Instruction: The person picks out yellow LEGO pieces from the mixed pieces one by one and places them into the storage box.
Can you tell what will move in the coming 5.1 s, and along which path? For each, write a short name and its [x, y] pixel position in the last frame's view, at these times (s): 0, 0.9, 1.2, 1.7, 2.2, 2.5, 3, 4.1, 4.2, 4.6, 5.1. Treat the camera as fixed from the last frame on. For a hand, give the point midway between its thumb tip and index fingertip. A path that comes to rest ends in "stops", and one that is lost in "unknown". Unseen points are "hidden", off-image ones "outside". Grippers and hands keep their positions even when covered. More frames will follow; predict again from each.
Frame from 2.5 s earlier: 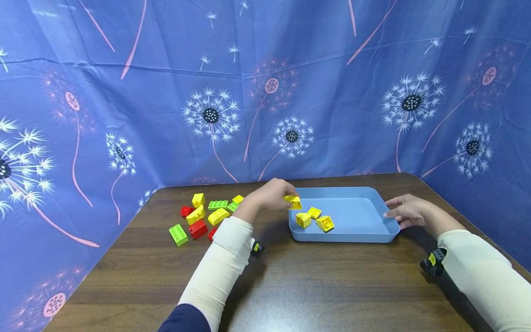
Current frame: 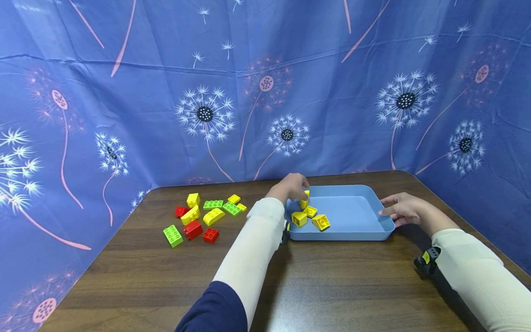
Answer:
left hand: [314, 195] [317, 199] [311, 201] [291, 201] [272, 203] [262, 205] [243, 206] [220, 215] [220, 216] [221, 214] [224, 207]

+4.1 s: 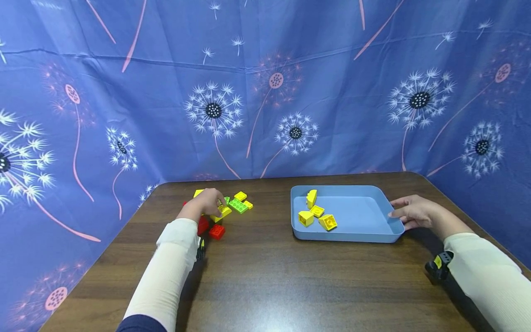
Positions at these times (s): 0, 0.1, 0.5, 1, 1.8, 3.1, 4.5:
long yellow sloped LEGO brick: [222, 213] [222, 213] [223, 211] [224, 205] [255, 197] [294, 196] [336, 203]
left hand: [226, 213] [226, 213] [227, 211] [231, 204] [259, 197] [300, 195] [341, 206]

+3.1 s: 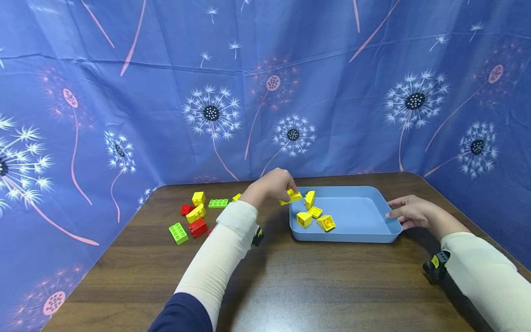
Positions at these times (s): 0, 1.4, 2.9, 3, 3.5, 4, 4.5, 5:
long yellow sloped LEGO brick: [291, 197] [333, 203] [340, 212] stops
left hand: [298, 196] [338, 206] [341, 210] [337, 210] [316, 212] [300, 215] [283, 216] [265, 212]

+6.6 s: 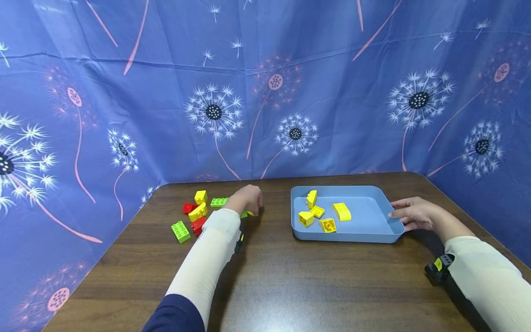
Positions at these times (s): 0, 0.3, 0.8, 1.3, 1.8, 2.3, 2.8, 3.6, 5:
small flat yellow LEGO piece: hidden hidden hidden hidden [270, 206] [285, 198] [304, 191] [329, 203] [328, 210]
left hand: [261, 212] [260, 215] [258, 214] [261, 212] [272, 206] [288, 198] [308, 192] [333, 204] [330, 208]

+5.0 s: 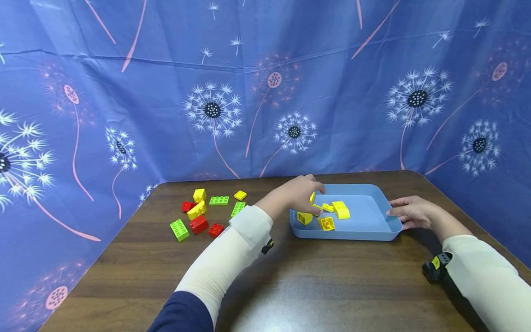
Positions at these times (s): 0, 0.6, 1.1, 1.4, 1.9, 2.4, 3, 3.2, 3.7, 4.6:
left hand: [328, 206] [316, 212] [299, 215] [289, 215] [273, 214] [255, 207] [229, 204] [222, 203] [209, 204] [207, 209]

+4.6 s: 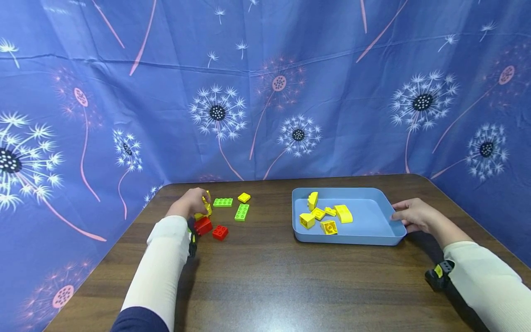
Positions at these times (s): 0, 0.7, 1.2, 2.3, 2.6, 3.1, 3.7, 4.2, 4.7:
yellow arched LEGO brick: [205, 209] [218, 204] [234, 198] [263, 194] [274, 194] [297, 194] [320, 199] [331, 200] [330, 205]
left hand: [211, 210] [225, 202] [242, 196] [271, 193] [282, 193] [306, 193] [329, 198] [342, 197] [339, 196]

